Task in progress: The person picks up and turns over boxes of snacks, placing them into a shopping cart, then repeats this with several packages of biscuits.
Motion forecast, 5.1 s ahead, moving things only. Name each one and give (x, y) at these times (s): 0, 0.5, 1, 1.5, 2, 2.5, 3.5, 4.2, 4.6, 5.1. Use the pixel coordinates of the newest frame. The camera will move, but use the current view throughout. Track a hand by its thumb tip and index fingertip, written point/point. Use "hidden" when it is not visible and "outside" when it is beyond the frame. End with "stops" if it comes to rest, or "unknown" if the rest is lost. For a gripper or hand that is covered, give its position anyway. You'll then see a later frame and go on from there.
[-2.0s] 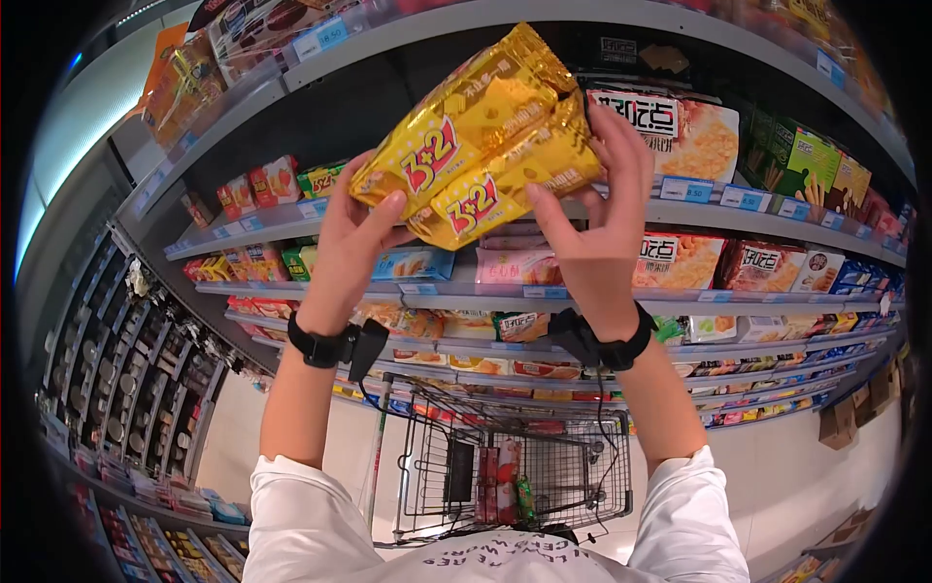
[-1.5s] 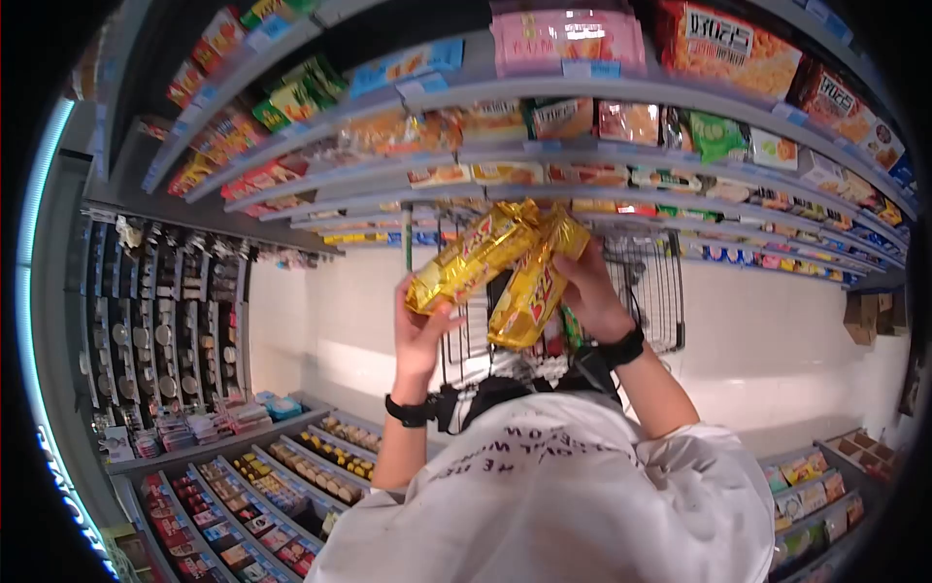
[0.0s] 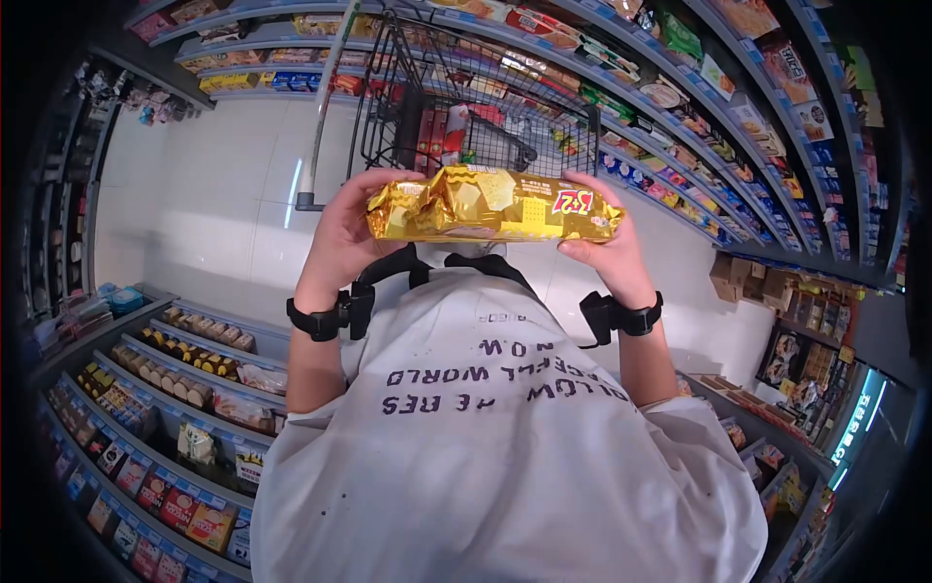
yellow 3+2 biscuit pack: (415, 214) (556, 196) (589, 206) (557, 228) (483, 231) (368, 204) (377, 177) (389, 188) (399, 190) (405, 175)
yellow 3+2 biscuit pack: (517, 206) (605, 179) (649, 182) (614, 192) (531, 192) (417, 161) (422, 131) (445, 154) (437, 149) (450, 143)
left hand: (413, 245)/(403, 176) (527, 158)/(537, 141) (574, 179)/(569, 156) (531, 207)/(527, 176) (434, 208)/(447, 176) (305, 177)/(341, 150) (361, 135)/(363, 117) (383, 146)/(379, 128) (398, 141)/(393, 123) (405, 164)/(381, 117)
right hand: (563, 245)/(574, 175) (620, 219)/(618, 179) (655, 217)/(664, 174) (642, 238)/(628, 188) (564, 250)/(561, 184) (449, 233)/(452, 159) (485, 161)/(463, 128) (455, 173)/(460, 130) (467, 161)/(457, 119) (476, 153)/(447, 133)

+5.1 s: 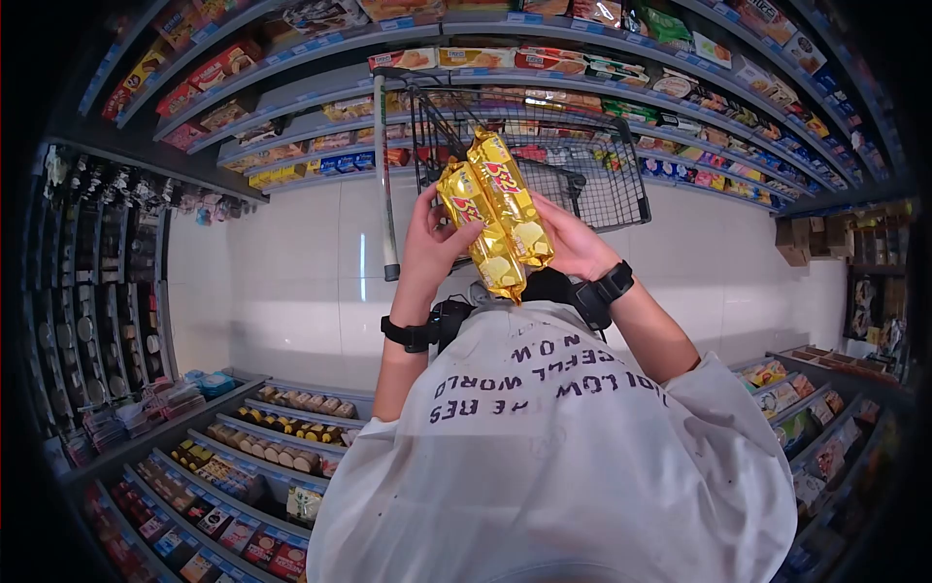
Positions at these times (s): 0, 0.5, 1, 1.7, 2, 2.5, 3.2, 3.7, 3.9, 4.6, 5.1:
yellow 3+2 biscuit pack: (481, 233) (480, 236) (453, 212) (468, 231) (478, 233) (533, 230) (547, 173) (535, 185) (518, 192) (498, 185) (497, 188)
yellow 3+2 biscuit pack: (510, 198) (545, 236) (530, 210) (534, 206) (524, 215) (591, 266) (555, 246) (541, 196) (515, 208) (481, 211) (480, 231)
left hand: (479, 225)/(445, 189) (465, 264)/(456, 209) (413, 202)/(440, 196) (427, 198)/(455, 195) (458, 202)/(467, 195) (519, 198)/(514, 183) (593, 134)/(577, 104) (563, 168)/(541, 145) (549, 175)/(524, 164) (528, 184)/(526, 172) (528, 212)/(522, 210)
right hand: (534, 201)/(504, 189) (525, 262)/(503, 216) (519, 193)/(492, 210) (523, 197)/(518, 177) (509, 217)/(511, 174) (557, 249)/(553, 224) (612, 171)/(583, 169) (592, 123)/(577, 129) (563, 140)/(551, 152) (540, 152)/(526, 163) (539, 170)/(533, 188)

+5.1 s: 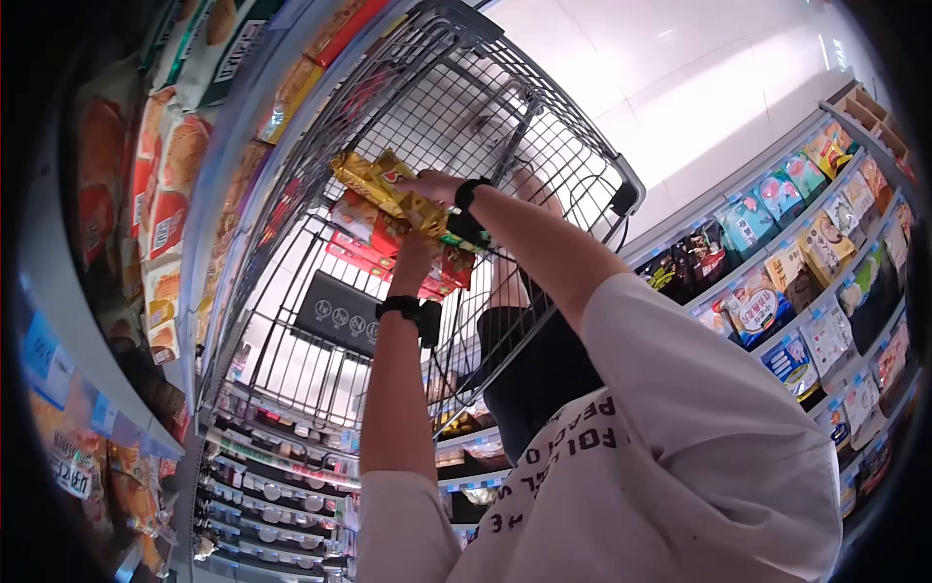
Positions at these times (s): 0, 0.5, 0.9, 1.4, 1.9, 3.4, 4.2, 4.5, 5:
yellow 3+2 biscuit pack: (376, 189) (398, 244) (353, 192) (378, 179) stops
yellow 3+2 biscuit pack: (409, 191) (356, 174) (373, 181) (369, 177) (408, 158) stops
left hand: (436, 254)/(427, 241) (408, 264)/(372, 232) (384, 226)/(367, 226) (401, 250)/(395, 239) (385, 403)/(373, 382) unknown
right hand: (393, 186)/(412, 192) (397, 230)/(374, 221) (368, 232)/(374, 207) (380, 214)/(368, 194) (440, 244)/(448, 231) unknown

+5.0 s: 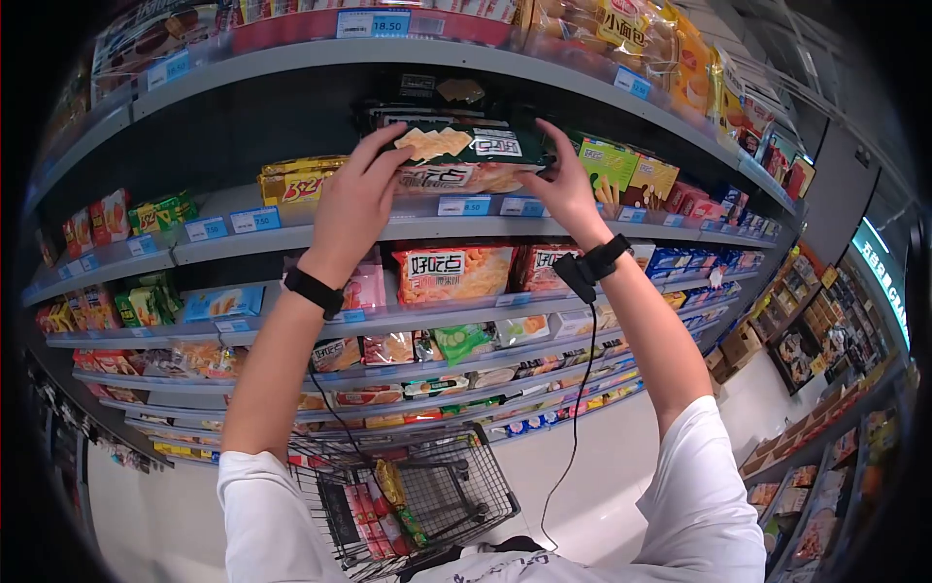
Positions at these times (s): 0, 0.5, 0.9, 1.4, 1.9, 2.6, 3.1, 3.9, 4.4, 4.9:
green and white walnut biscuit package: (469, 157) (571, 440) (593, 475) (643, 487) (618, 484) (617, 501) (596, 498) (580, 496) (557, 509) (560, 502)
left hand: (396, 178)/(409, 151) (511, 465)/(503, 437) (526, 519)/(514, 502) (583, 497)/(570, 480) (596, 526)/(566, 498) (575, 523)/(552, 506) (557, 518)/(544, 508) (502, 533)/(504, 523) (491, 553)/(493, 544) (577, 529)/(572, 508)
right hand: (518, 176)/(539, 125) (587, 455)/(584, 414) (635, 477)/(632, 444) (649, 479)/(650, 450) (617, 467)/(602, 447) (614, 489)/(602, 462) (601, 487)/(577, 470) (609, 475)/(592, 466) (582, 482)/(567, 478) (535, 485)/(519, 489)

